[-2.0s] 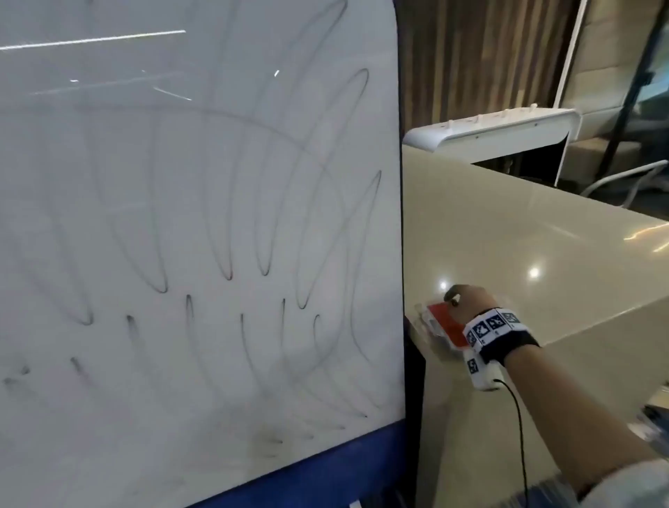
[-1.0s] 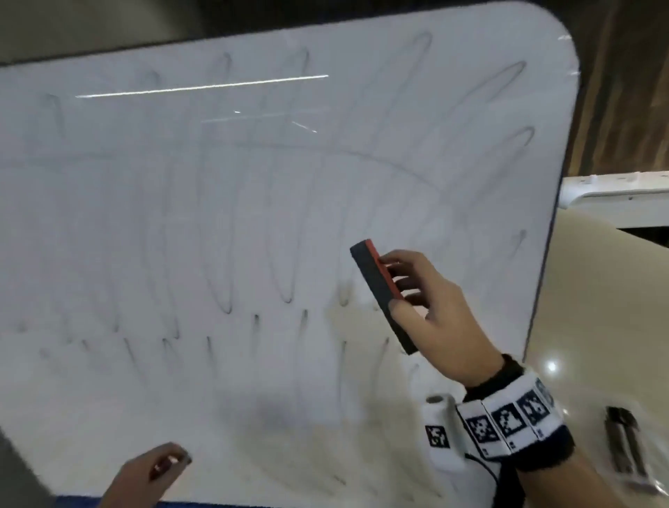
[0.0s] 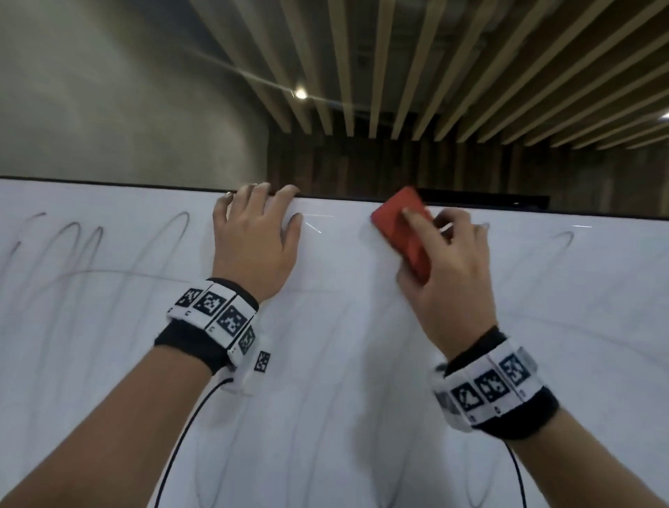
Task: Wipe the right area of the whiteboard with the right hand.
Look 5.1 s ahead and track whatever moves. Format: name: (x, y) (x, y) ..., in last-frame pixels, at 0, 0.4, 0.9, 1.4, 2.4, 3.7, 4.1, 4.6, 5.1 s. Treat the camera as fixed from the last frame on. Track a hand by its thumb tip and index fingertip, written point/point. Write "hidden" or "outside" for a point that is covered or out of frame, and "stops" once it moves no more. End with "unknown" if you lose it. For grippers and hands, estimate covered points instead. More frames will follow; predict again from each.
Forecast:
red whiteboard eraser: (406, 231) (408, 245) (345, 350) (375, 318) (523, 241) (422, 341) (440, 313) (521, 268) (608, 253)
left hand: (292, 215)/(288, 194) (291, 218)/(286, 193) (291, 220)/(285, 193) (292, 220)/(286, 193) (287, 218)/(285, 192) (369, 247)/(356, 198) (381, 233)/(357, 198) (413, 236)/(399, 200) (413, 235)/(399, 200)
right hand: (406, 267)/(413, 218) (400, 277)/(412, 229) (369, 368)/(337, 339) (398, 338)/(373, 300) (507, 266)/(540, 222) (431, 368)/(422, 334) (450, 334)/(443, 300) (518, 293)/(532, 253) (586, 271)/(617, 235)

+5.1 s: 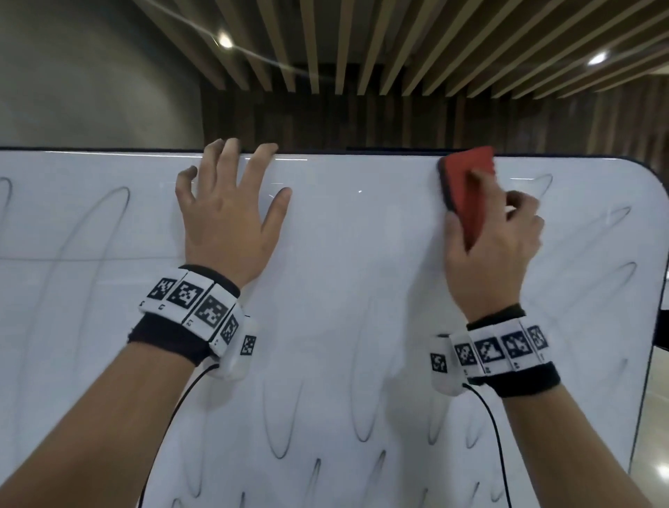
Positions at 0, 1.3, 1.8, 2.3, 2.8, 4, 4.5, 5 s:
red whiteboard eraser: (468, 193) (523, 191) (593, 210) (576, 208) (480, 281) (621, 272) (627, 357) (636, 418)
left hand: (278, 187)/(261, 149) (368, 192)/(367, 148) (378, 193)/(366, 151) (380, 195)/(365, 150) (382, 197)/(365, 150) (419, 229)/(418, 174) (451, 259)/(455, 211) (458, 261)/(458, 212)
right hand: (450, 213)/(476, 174) (507, 212)/(533, 170) (565, 227)/(608, 198) (552, 226)/(592, 190) (474, 300)/(494, 265) (594, 282)/(639, 256) (605, 361)/(664, 352) (612, 422)/(654, 411)

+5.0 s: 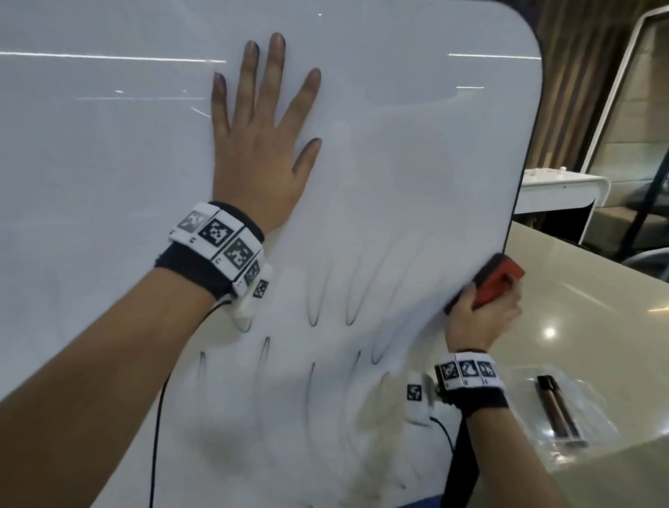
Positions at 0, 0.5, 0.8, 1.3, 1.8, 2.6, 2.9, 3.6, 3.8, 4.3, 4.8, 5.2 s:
red whiteboard eraser: (489, 283) (491, 281) (390, 233) (336, 253) (330, 249) (378, 268) (284, 251) (371, 322) (281, 328) (294, 244) (304, 207) (270, 155)
left hand: (314, 134)/(310, 69) (315, 140)/(308, 74) (313, 146)/(304, 80) (297, 166)/(301, 100) (295, 173)/(301, 108) (135, 170)/(112, 107) (155, 193)/(116, 138) (154, 198)/(113, 142) (155, 199)/(115, 143) (150, 207)/(115, 152) (147, 209)/(117, 156) (116, 214)/(109, 163)
right hand: (468, 287)/(506, 276) (475, 281)/(514, 271) (384, 256)/(399, 222) (342, 276)/(341, 245) (331, 277)/(335, 240) (362, 286)/(382, 254) (287, 278)/(289, 239) (349, 333)/(374, 308) (287, 352)/(278, 323) (293, 273)/(292, 241) (299, 232)/(302, 200) (268, 188)/(264, 140)

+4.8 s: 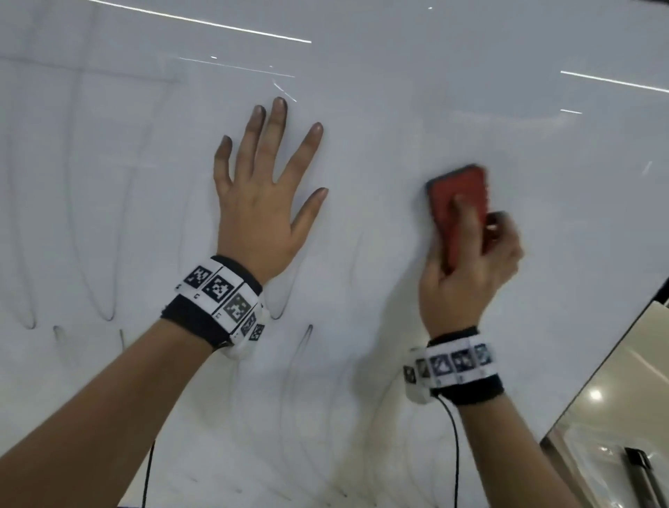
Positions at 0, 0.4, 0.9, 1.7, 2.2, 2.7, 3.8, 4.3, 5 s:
red whiteboard eraser: (459, 213) (451, 154) (408, 109) (229, 317) (215, 199) (244, 123) (386, 328) (437, 342) (501, 327)
left hand: (319, 183)/(309, 127) (292, 181)/(301, 133) (167, 169)/(140, 119) (144, 181)/(143, 129) (111, 179)/(123, 126) (117, 182)/(125, 133) (255, 266)/(260, 223) (255, 265)/(259, 220) (285, 268)/(262, 225)
right hand: (445, 236)/(460, 205) (435, 186)/(452, 137) (404, 146)/(407, 97) (254, 328)/(222, 312) (236, 232)/(215, 201) (252, 160)/(242, 113) (372, 337)/(389, 319) (417, 351)/(438, 333) (472, 332)/(506, 318)

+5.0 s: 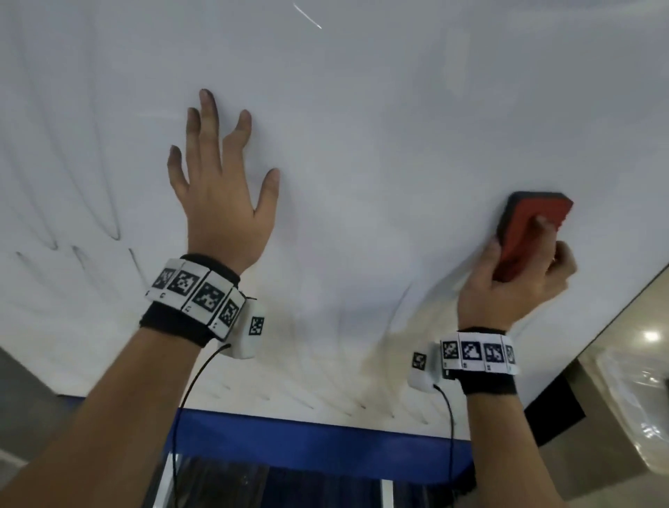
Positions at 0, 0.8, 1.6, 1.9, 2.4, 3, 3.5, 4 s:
red whiteboard eraser: (528, 233) (408, 276) (582, 275) (417, 302) (394, 321) (408, 305) (471, 298) (516, 386)
left hand: (270, 171)/(239, 120) (383, 187)/(369, 131) (372, 195)/(358, 143) (375, 195)/(358, 146) (384, 204)/(360, 155) (379, 220)/(358, 173) (376, 220)/(353, 177) unknown
right hand: (492, 242)/(534, 223) (413, 294)/(415, 270) (548, 280)/(594, 264) (422, 318)/(423, 298) (397, 339)/(397, 320) (407, 318)/(408, 303) (457, 308)/(483, 293) (507, 377)/(540, 395)

